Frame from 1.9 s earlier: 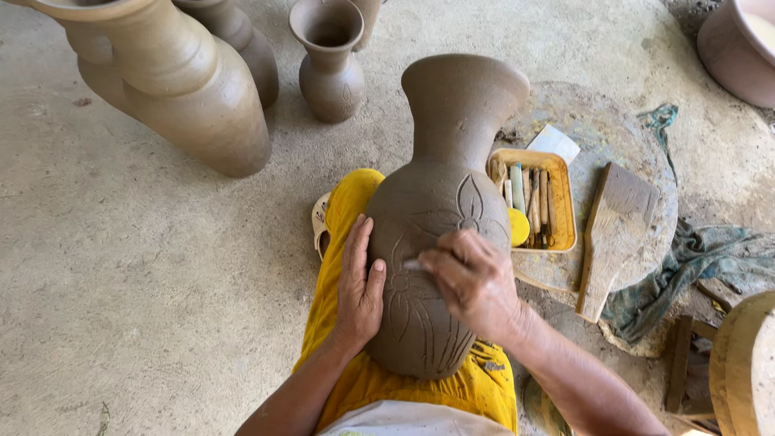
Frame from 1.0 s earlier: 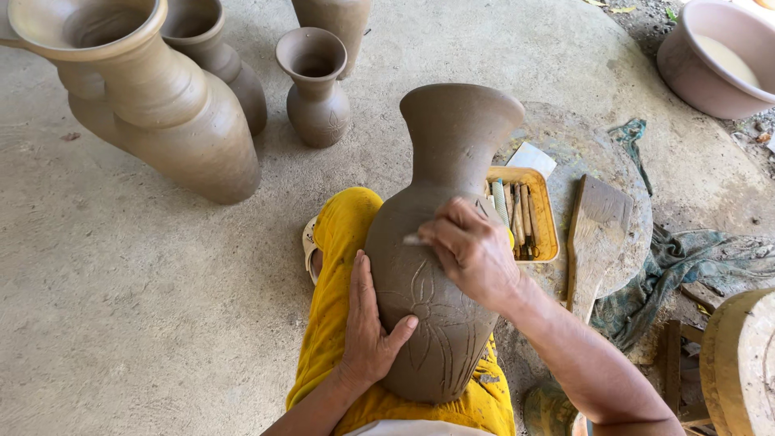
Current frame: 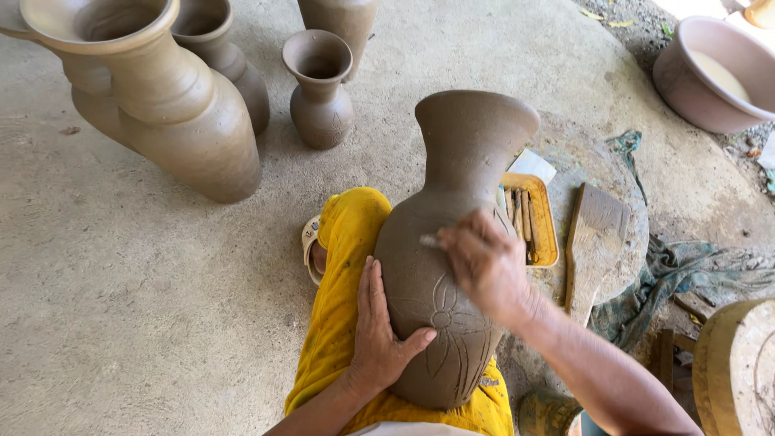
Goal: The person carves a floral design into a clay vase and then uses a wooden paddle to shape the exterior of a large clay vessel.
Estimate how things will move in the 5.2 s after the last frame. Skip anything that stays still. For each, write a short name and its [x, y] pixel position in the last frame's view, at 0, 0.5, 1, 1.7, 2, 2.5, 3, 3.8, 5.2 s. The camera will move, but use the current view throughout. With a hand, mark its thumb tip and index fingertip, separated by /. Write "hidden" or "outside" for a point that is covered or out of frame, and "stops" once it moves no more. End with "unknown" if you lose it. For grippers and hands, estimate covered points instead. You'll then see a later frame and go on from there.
clay vase with carved flowers: [452, 254] [454, 249] [454, 251] [457, 246] [455, 251] [455, 255] [455, 254] [456, 243] [440, 236]
small pointed carving tool: [432, 241] [414, 261] [421, 228] [396, 251] [418, 227] [420, 268] [451, 234] hidden [418, 341]
left hand: [436, 331]/[371, 261] [437, 333]/[372, 262] [437, 332]/[373, 262] [437, 332]/[368, 260] [436, 333]/[376, 259] [436, 333]/[376, 258] [435, 330]/[370, 261] [334, 282]/[356, 254] [361, 283]/[358, 254]
right hand: [444, 242]/[441, 242] [427, 249]/[428, 245] [428, 235]/[433, 235] [410, 254]/[409, 257] [426, 230]/[429, 229] [423, 255]/[434, 252] [459, 237]/[460, 231] [409, 253]/[397, 257] [436, 343]/[428, 328]

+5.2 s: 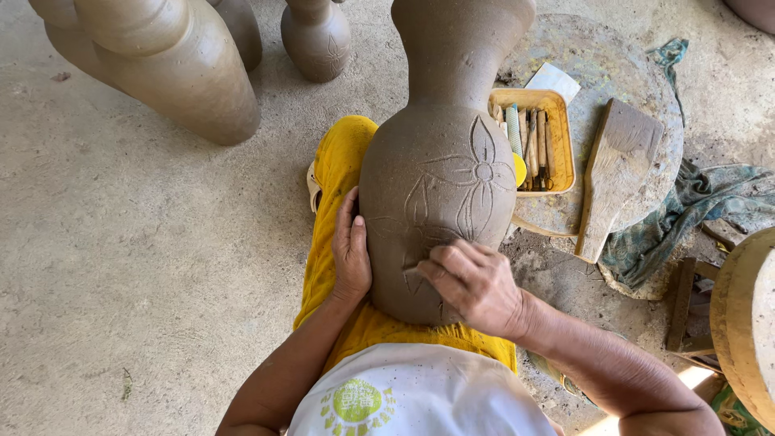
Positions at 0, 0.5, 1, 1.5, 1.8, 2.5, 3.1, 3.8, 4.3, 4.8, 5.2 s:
clay vase with carved flowers: [441, 163] [440, 160] [435, 157] [432, 157] [430, 154] [427, 155] [427, 170] [420, 179] [414, 181] stops
small pointed carving tool: [413, 269] [403, 304] [433, 239] [424, 262] [440, 301] [460, 283] [463, 260] [486, 206] [483, 200] [486, 198] [472, 196]
left hand: [357, 215]/[355, 187] [358, 217]/[354, 188] [356, 215]/[351, 188] [351, 217]/[348, 189] [348, 214]/[347, 187] [352, 218]/[338, 179] [370, 237]/[340, 192] [340, 218]/[343, 189] [333, 220]/[335, 194] stops
right hand: [432, 271]/[423, 255] [427, 310]/[413, 291] [460, 244]/[442, 232] [449, 265]/[440, 256] [459, 300]/[450, 294] [468, 277]/[471, 279] [470, 273]/[474, 271] [492, 209]/[495, 214] [492, 205]/[498, 209] [493, 210]/[502, 213] [482, 214]/[484, 219]

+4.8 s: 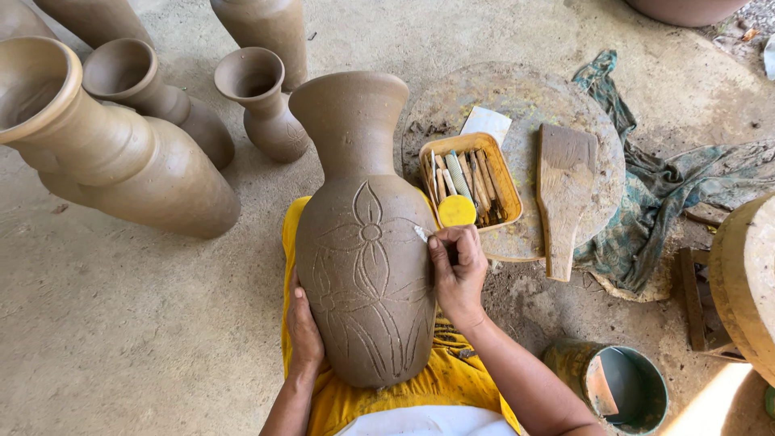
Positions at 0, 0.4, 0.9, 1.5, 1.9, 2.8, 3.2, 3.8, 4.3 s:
clay vase with carved flowers: [364, 230] [364, 228] [365, 240] [364, 241] [360, 229] [359, 226] [359, 228] [369, 227] [391, 217]
small pointed carving tool: [423, 234] [409, 235] [408, 212] [424, 229] [427, 227] hidden hidden [412, 307] hidden
left hand: [294, 289]/[299, 261] [295, 288]/[299, 262] [329, 300]/[290, 262] [326, 298]/[291, 262] [324, 298]/[288, 259] [324, 295]/[288, 257] [322, 294]/[286, 256] [356, 326]/[302, 279] [358, 345]/[326, 295]
right hand: [433, 242]/[440, 244] [423, 249]/[425, 253] [418, 207]/[424, 206] [430, 226]/[434, 227] [431, 238]/[437, 235] [439, 268]/[441, 269] [437, 286]/[437, 287] [425, 298]/[427, 294] [482, 264]/[496, 247]

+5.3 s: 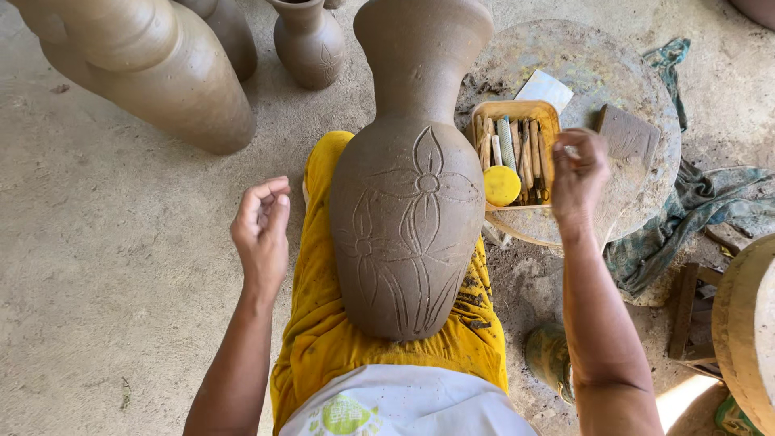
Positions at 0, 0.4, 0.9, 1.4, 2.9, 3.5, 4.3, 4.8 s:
clay vase with carved flowers: [409, 176] [412, 174] [413, 175] [421, 181] [225, 116] [80, 234] [84, 224] [98, 215]
left hand: [284, 197]/[288, 188] [372, 278]/[336, 216] [409, 240]/[413, 180] [379, 307]/[344, 256] [202, 271]/[267, 249] [166, 275]/[202, 252] [136, 256]/[154, 233] [140, 247]/[148, 227]
right hand: [566, 148]/[559, 148] [494, 220]/[493, 186] [467, 199]/[478, 144] [456, 47]/outside [102, 1]/outside [82, 250]/[82, 238] [112, 239]/[106, 232] [131, 229]/[128, 224]

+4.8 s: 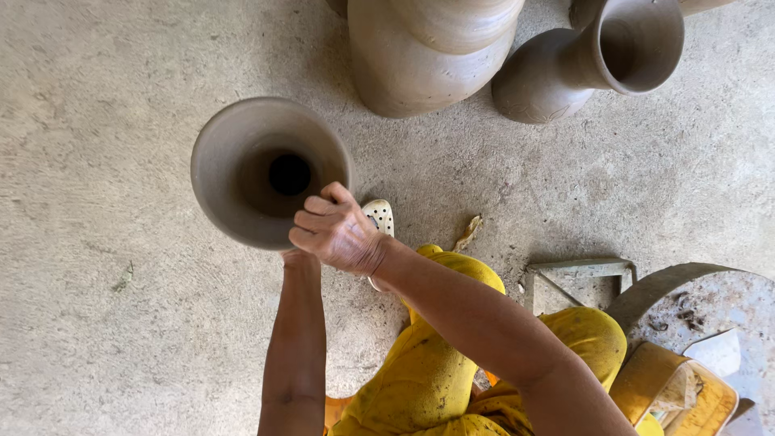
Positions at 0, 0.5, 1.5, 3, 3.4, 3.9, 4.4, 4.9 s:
clay vase with carved flowers: [276, 173] [297, 167] [355, 172] stops
yellow plastic tray of tools: [676, 395] [676, 395] [676, 395] [676, 395] [676, 395] [639, 395] outside outside
left hand: [273, 201]/[292, 180] [286, 221]/[299, 215] outside outside outside outside [544, 239]/[533, 233] [538, 244]/[533, 236]
right hand: [305, 240]/[309, 240] [313, 237]/[307, 229] [534, 408]/[561, 378] [538, 407]/[561, 387] [540, 407]/[559, 388] outside/[634, 431] outside outside

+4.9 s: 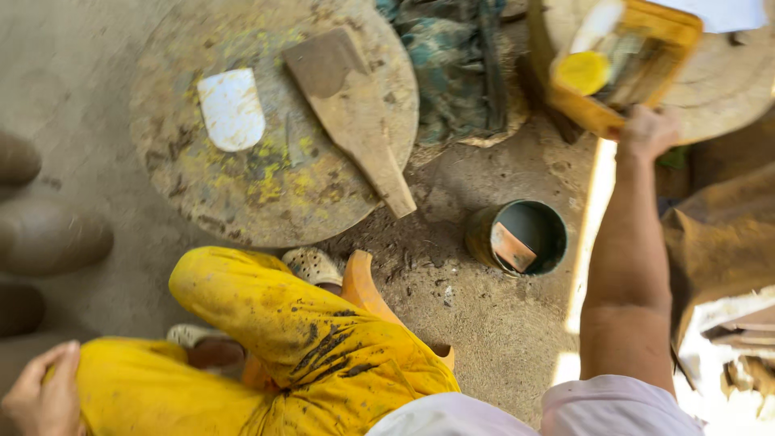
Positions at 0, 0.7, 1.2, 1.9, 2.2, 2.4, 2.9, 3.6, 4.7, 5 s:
yellow plastic tray of tools: [624, 63] hidden hidden [621, 103] stops
white plastic scraper: [231, 109] [231, 109] [228, 116] [75, 306] [138, 286] [222, 249] [733, 98] hidden [611, 113] hidden
wooden paddle: [348, 111] [348, 111] [348, 111] [348, 111] [348, 111] [348, 111] [348, 111] [339, 124] [497, 116] [660, 107]
left hand: [74, 346]/[72, 346] [112, 320]/[105, 321] [115, 317]/[98, 313] [96, 295]/[89, 282] [157, 270]/[120, 250] [232, 238]/[222, 218] [160, 260]/[143, 239] [149, 300]/[138, 294] [157, 317]/[145, 307] [116, 317]/[106, 307]
right hand: [642, 101]/[645, 96] [310, 138]/[303, 116] [246, 124]/[239, 71] [301, 158]/[301, 133] [318, 151]/[309, 147] [295, 226]/[286, 216] [771, 98]/[768, 86] [369, 243]/[367, 187] [495, 182]/[504, 149] [623, 156]/[636, 145]

